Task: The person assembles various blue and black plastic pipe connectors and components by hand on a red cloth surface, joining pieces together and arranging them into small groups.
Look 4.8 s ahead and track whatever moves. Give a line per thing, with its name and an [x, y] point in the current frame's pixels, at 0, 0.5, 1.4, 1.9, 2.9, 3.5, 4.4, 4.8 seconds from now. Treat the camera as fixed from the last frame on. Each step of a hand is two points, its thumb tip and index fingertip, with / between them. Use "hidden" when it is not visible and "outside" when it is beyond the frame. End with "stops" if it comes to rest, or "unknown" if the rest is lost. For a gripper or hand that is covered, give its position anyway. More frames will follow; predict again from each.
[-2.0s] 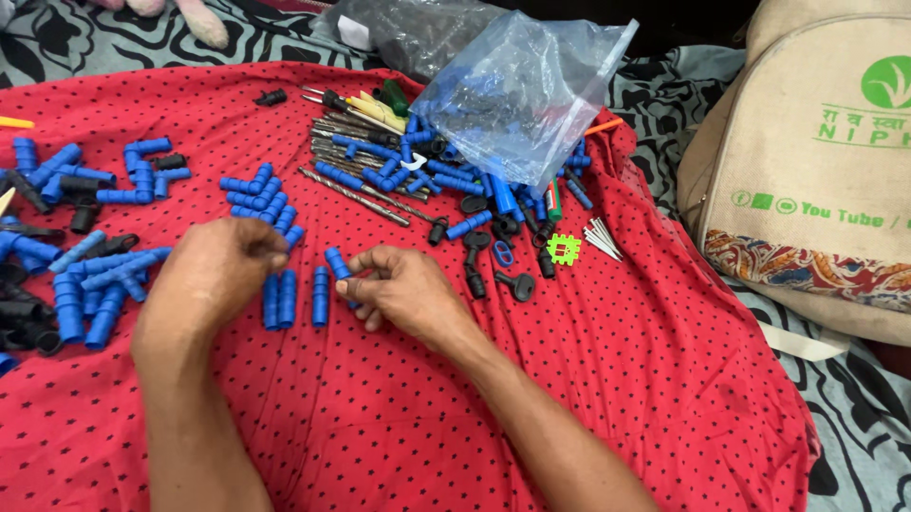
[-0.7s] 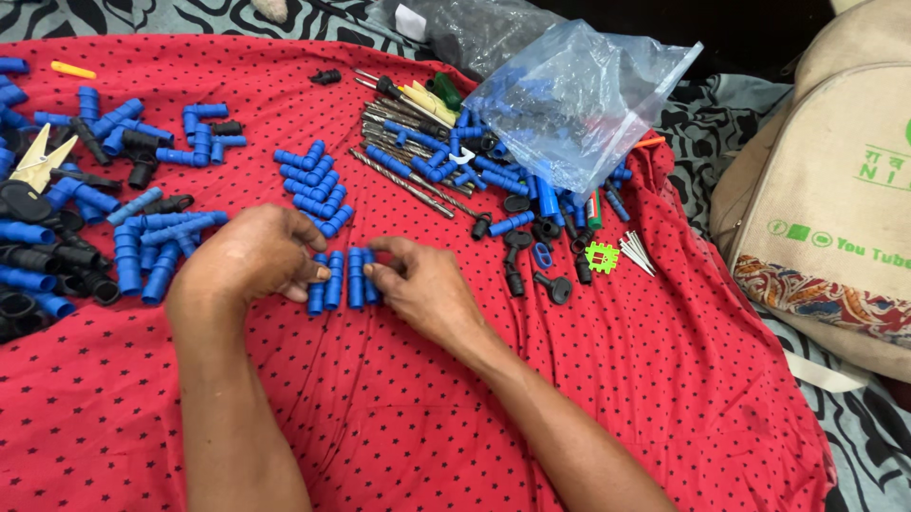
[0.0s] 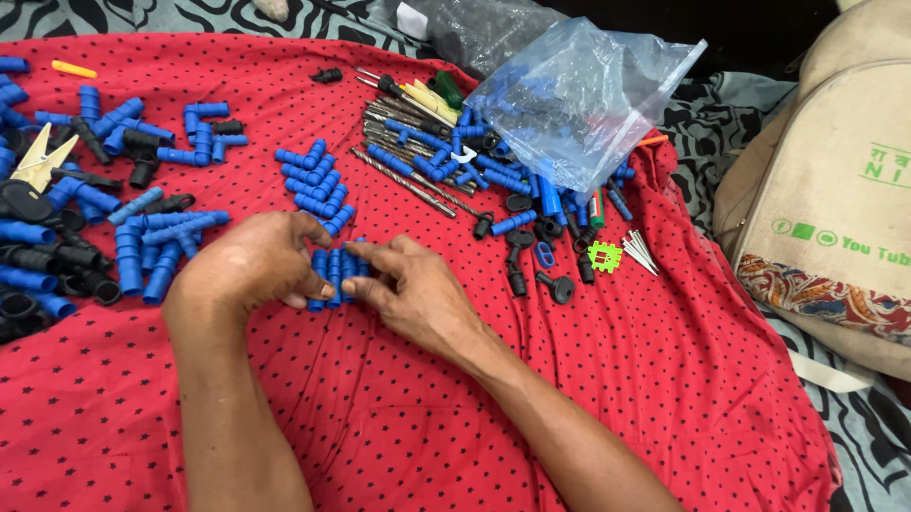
blue ribbed straight connector: [514, 222] [514, 222] [514, 222] [502, 219] [396, 274] [383, 266] [391, 257] [391, 257]
left hand: [328, 291]/[326, 248] [318, 280]/[317, 243] [471, 246]/[468, 221] [489, 251]/[483, 227] [388, 248]/[383, 216] [362, 254]/[370, 234] [502, 206]/[501, 184] [508, 189]/[514, 152]
right hand: [352, 289]/[352, 247] [356, 284]/[351, 236] [579, 202]/[573, 189] [510, 222]/[501, 208] [405, 255]/[400, 242] [399, 279]/[381, 249] [561, 185]/[550, 182] [539, 193]/[535, 190]

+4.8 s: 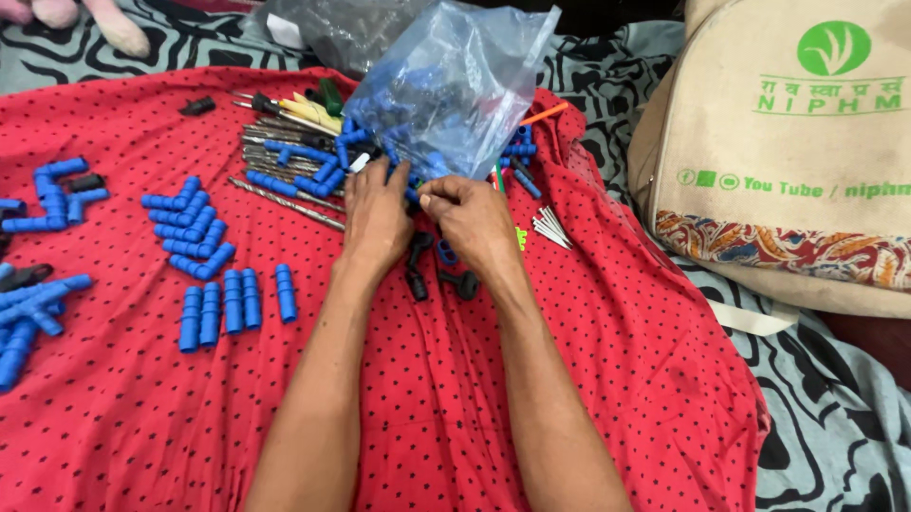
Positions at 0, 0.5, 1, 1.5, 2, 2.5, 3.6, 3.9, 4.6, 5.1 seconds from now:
blue ribbed straight connector: hidden [413, 209] [402, 198] [364, 212] [325, 226] [282, 294] [299, 271] [301, 290] stops
blue ribbed straight connector: hidden [421, 226] [411, 284] [411, 284] [411, 284] [411, 284] [411, 284] [418, 305] hidden hidden
left hand: [406, 199]/[403, 161] [422, 236]/[408, 205] [408, 205]/[415, 189] [358, 186]/[372, 168] [352, 210]/[309, 204] [377, 231]/[325, 206] [367, 214]/[376, 205] [413, 224]/[407, 216] [393, 220]/[367, 200] [373, 221]/[321, 220]
right hand: [425, 201]/[424, 198] [430, 191]/[423, 193] [421, 191]/[410, 182] [387, 208]/[370, 174] [350, 222]/[331, 213] [326, 271]/[323, 268] [406, 266]/[408, 265] [406, 290]/[417, 273] [390, 227]/[387, 218] [363, 226]/[343, 233]

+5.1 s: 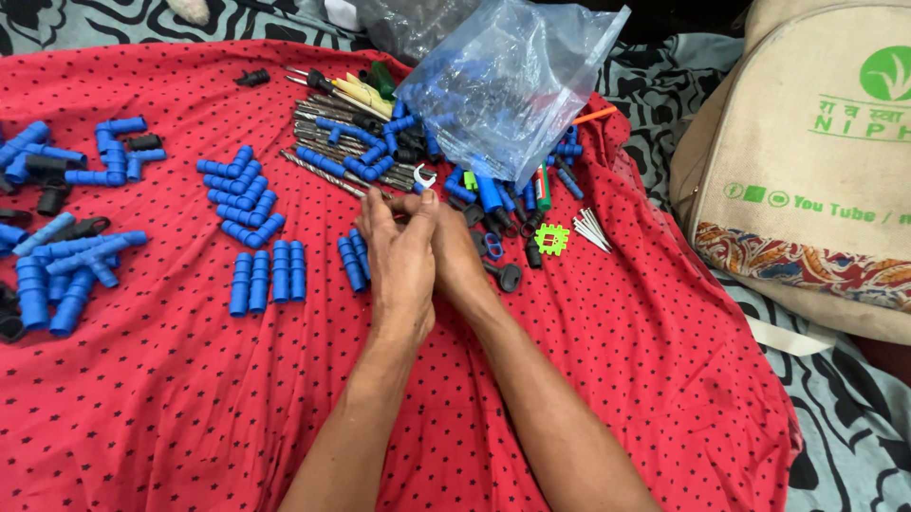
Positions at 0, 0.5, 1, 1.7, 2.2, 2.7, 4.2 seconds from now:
small blue T connector: [423, 196] [423, 196] [423, 196] [423, 196] [423, 196] [423, 196] [441, 208]
left hand: [431, 195]/[373, 191] [437, 196]/[350, 174] [417, 193]/[343, 165] [390, 174]/[363, 167] [362, 167]/[353, 158] [372, 167]/[361, 160] [422, 207]/[422, 186]
right hand: [414, 201]/[392, 206] [383, 217]/[359, 213] [366, 236]/[365, 238] [456, 257]/[454, 243] [437, 317]/[415, 285] [437, 209]/[432, 189] [443, 202]/[432, 181]

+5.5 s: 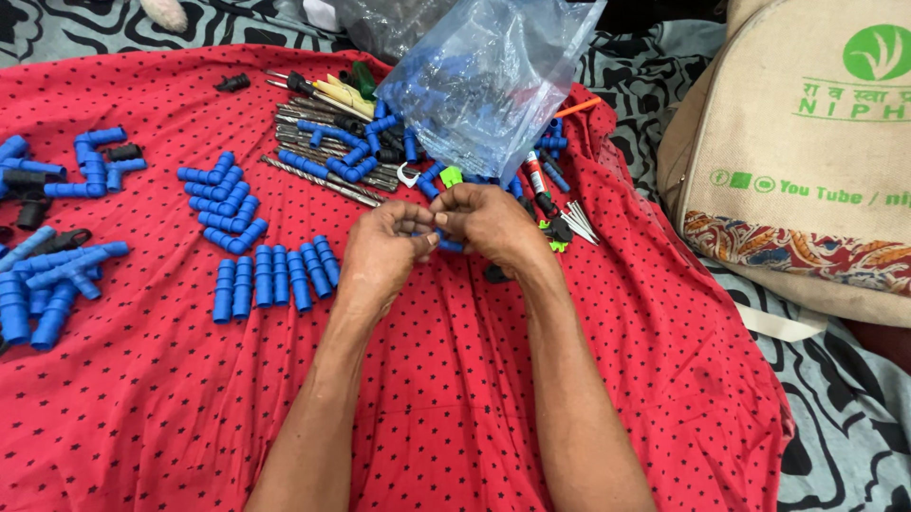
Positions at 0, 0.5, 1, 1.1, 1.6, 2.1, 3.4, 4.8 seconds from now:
wide smooth blue tube: [486, 201] [486, 201] [486, 201] [486, 201] [486, 201] [486, 201] [407, 233] [235, 357]
small blue T connector: [447, 242] [418, 265] [411, 264] [409, 261] [399, 265] [387, 286] stops
left hand: [432, 239]/[435, 222] [400, 234]/[409, 232] [399, 224]/[398, 227] [395, 222]/[394, 223] [376, 208]/[376, 204] [381, 216]/[379, 211] [411, 219]/[408, 199] [294, 273]/[300, 287]
right hand: [438, 220]/[434, 219] [427, 247]/[422, 241] [417, 282]/[409, 254] [409, 277]/[405, 250] [394, 264]/[403, 255] [397, 266]/[390, 267] [418, 203]/[411, 201] [279, 391]/[292, 339]

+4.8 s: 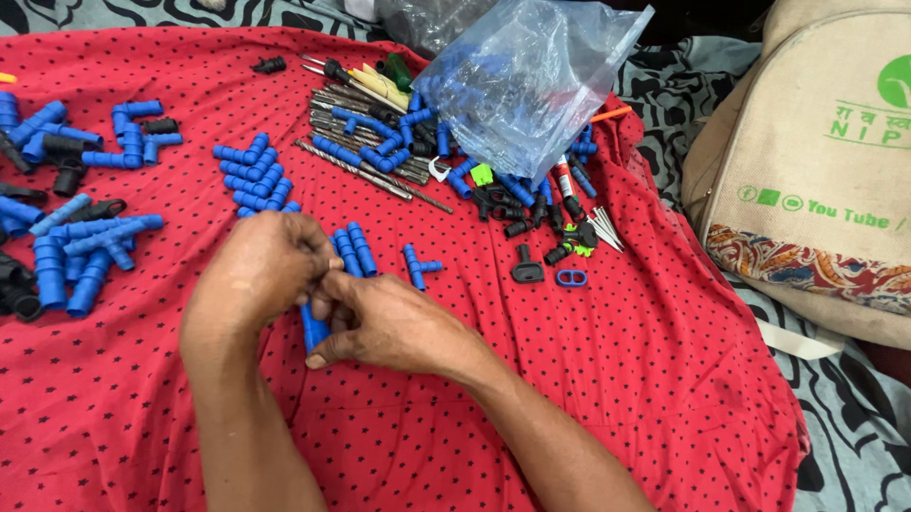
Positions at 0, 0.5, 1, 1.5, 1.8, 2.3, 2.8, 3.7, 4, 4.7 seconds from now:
blue ribbed straight connector: [314, 254] [314, 254] [314, 254] [297, 258] [290, 281] [290, 294] [302, 280] stops
blue ribbed straight connector: [333, 262] [333, 262] [333, 262] [314, 265] [306, 275] [306, 284] [314, 276] stops
blue ribbed straight connector: [347, 253] [347, 253] [347, 253] [329, 261] [320, 270] [320, 281] [331, 273] stops
blue ribbed straight connector: [362, 249] [362, 249] [362, 249] [341, 253] [333, 264] [334, 277] [345, 265] stops
wide smooth blue tube: [315, 326] [311, 309] [374, 241] [353, 250] [349, 264] [363, 268] [376, 271] stops
blue ribbed straight connector: [515, 188] [515, 188] [515, 188] [515, 188] [515, 188] [515, 188] [515, 188] [516, 170] [518, 168] [392, 249]
left hand: [328, 254]/[333, 267] [293, 202]/[278, 200] [293, 236]/[270, 215] [305, 243]/[286, 220] [293, 251]/[266, 244] [316, 252]/[310, 248] [328, 240]/[294, 208] [400, 259]/[394, 236] [426, 242]/[427, 219] [393, 191]/[391, 173]
right hand: [314, 368]/[326, 318] [299, 352]/[327, 316] [366, 266]/[389, 237] [344, 248]/[344, 221] [338, 259]/[339, 227] [334, 263]/[326, 235] [442, 193]/[439, 180] [518, 176]/[518, 158] [521, 173]/[522, 154] [394, 232]/[388, 213]

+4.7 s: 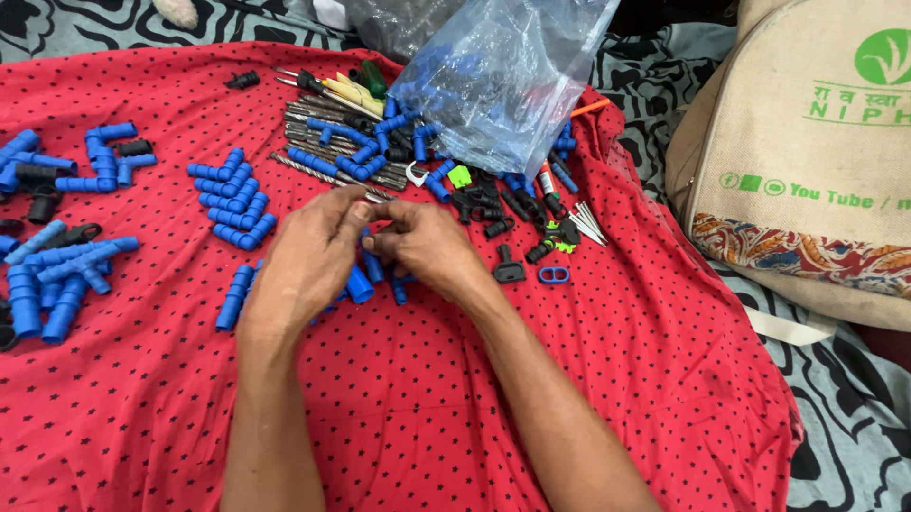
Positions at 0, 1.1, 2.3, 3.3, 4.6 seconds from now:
small blue T connector: [400, 286] [400, 286] [602, 269] hidden [620, 279]
blue ribbed straight connector: [372, 257] [364, 276] [371, 269] stops
left hand: [362, 200]/[362, 182] [367, 267]/[356, 239] [515, 294]/[530, 254] [520, 256]/[539, 231] [471, 238]/[460, 192]
right hand: [370, 241]/[365, 222] [382, 250]/[379, 245] [607, 253]/[604, 254] [552, 279]/[551, 264] [342, 147]/[332, 119]

